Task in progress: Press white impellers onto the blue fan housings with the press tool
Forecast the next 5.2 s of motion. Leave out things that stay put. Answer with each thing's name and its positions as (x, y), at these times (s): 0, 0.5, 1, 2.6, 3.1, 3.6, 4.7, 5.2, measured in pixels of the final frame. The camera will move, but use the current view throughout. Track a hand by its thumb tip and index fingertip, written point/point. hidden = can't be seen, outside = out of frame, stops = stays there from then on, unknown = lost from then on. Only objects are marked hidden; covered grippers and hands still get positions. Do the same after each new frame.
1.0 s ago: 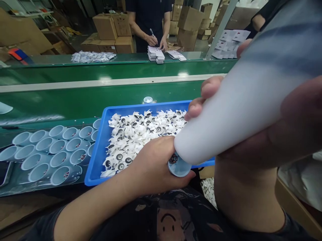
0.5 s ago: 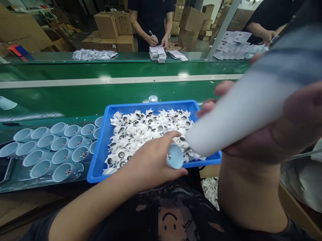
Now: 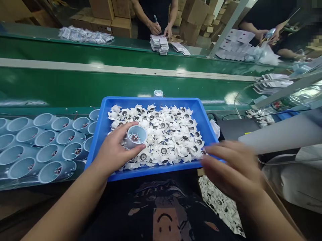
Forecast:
white cylindrical press tool: (283, 135) (283, 135) (283, 135) (283, 135) (280, 132) (277, 129) (306, 119) (297, 112)
light blue fan housing: (136, 137) (136, 146) (153, 156) (142, 94) stops
light blue fan housing: hidden hidden hidden (94, 116) (87, 113) (70, 136) (194, 174) (176, 160)
left hand: (143, 144)/(138, 125) (144, 157)/(139, 133) (160, 164)/(156, 149) (91, 122)/(98, 112) (89, 115)/(86, 107) (47, 151)/(92, 116) (206, 185)/(202, 166) (181, 178)/(181, 146)

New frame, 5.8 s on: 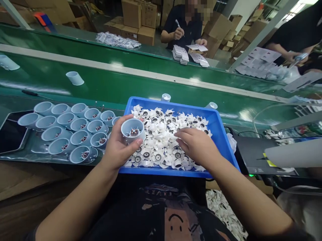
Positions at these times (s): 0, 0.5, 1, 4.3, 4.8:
light blue fan housing: (132, 131) (140, 142) (155, 157) (156, 98) (156, 98)
light blue fan housing: hidden hidden hidden (209, 171) (164, 146)
white impeller: hidden (172, 138) (157, 155) hidden hidden
left hand: (144, 140)/(133, 119) (149, 152)/(145, 131) (163, 163)/(163, 147) (221, 184)/(216, 164) (175, 157)/(172, 134)
right hand: (178, 140)/(179, 139) (169, 138)/(170, 136) (159, 157)/(154, 154) unknown

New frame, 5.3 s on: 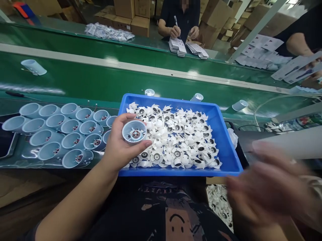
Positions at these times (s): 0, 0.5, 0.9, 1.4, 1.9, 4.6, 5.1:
light blue fan housing: (134, 133) (133, 130) (118, 144) (149, 161) (141, 154) (139, 90) (139, 90)
light blue fan housing: hidden hidden hidden hidden hidden (217, 178) (171, 151)
white impeller: hidden hidden (150, 141) (147, 164) (140, 156) hidden hidden
left hand: (152, 141)/(135, 118) (143, 139)/(131, 116) (132, 158)/(119, 132) (156, 170)/(153, 152) (157, 167)/(147, 142) (234, 196)/(231, 171) (177, 169)/(176, 136)
right hand: (197, 162)/(190, 150) (156, 145)/(155, 146) (156, 145)/(151, 146) (152, 166)/(145, 160) (158, 183)/(148, 174) unknown

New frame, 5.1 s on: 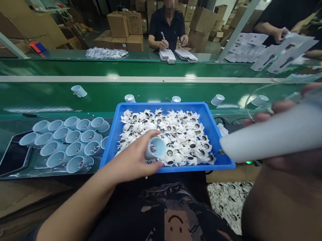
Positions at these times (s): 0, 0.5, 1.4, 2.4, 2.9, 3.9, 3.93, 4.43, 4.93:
light blue fan housing: (156, 148) (106, 130) (117, 146) (133, 155) (133, 155) (140, 153) (140, 152) (136, 150) (130, 155)
white impeller: hidden hidden (145, 142) (135, 155) (134, 155) hidden hidden hidden (130, 154)
left hand: (162, 164)/(160, 134) (109, 133)/(105, 119) (122, 157)/(120, 134) (141, 159)/(138, 142) (145, 159)/(141, 142) (142, 158)/(146, 146) (140, 156)/(146, 144) (138, 154)/(141, 138) (143, 158)/(134, 140)

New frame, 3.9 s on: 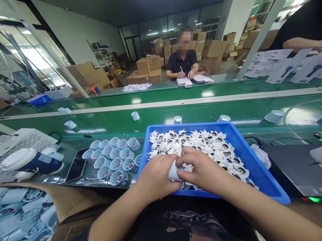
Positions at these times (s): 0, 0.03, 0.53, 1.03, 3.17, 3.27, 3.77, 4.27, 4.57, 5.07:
light blue fan housing: (174, 171) (174, 170) (170, 167) (168, 171) hidden (185, 153) (178, 165) (178, 166) (180, 172) (182, 171)
white impeller: hidden hidden hidden (168, 170) (159, 176) (154, 177) (144, 177) (152, 177) (156, 178) (162, 179)
left hand: (176, 176)/(179, 165) (174, 174)/(179, 163) (172, 172)/(175, 157) (179, 175)/(172, 158) (144, 151)/(156, 146) (138, 152)/(152, 145) (128, 153)/(144, 150) (169, 177)/(163, 157) (180, 182)/(178, 159) (178, 180)/(173, 158)
right hand: (178, 171)/(174, 171) (178, 170)/(175, 170) (176, 169)/(170, 164) (177, 196)/(174, 176) unknown

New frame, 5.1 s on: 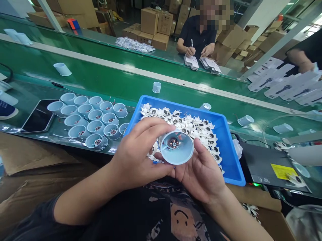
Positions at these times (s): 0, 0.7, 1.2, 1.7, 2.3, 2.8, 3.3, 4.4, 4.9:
light blue fan housing: (176, 147) (180, 151) (166, 138) (157, 133) (163, 150) (161, 146) (163, 152) (157, 152) (207, 150)
white impeller: (153, 151) (159, 156) hidden hidden hidden hidden hidden hidden hidden
white impeller: hidden hidden hidden hidden (166, 149) (163, 146) (164, 150) (157, 150) (155, 144)
left hand: (169, 155)/(174, 131) (176, 160)/(185, 138) (166, 149)/(166, 130) (159, 141)/(158, 122) (171, 156)/(172, 144) (167, 150)/(168, 139) (170, 149)/(171, 139) (181, 168)/(171, 137) (148, 120)/(165, 121)
right hand: (193, 136)/(172, 133) (197, 142)/(174, 138) (205, 156)/(199, 144) (175, 126)/(177, 123) (173, 152)/(166, 146) (166, 150)/(163, 146) (166, 150)/(161, 146) (177, 148)/(167, 128) unknown

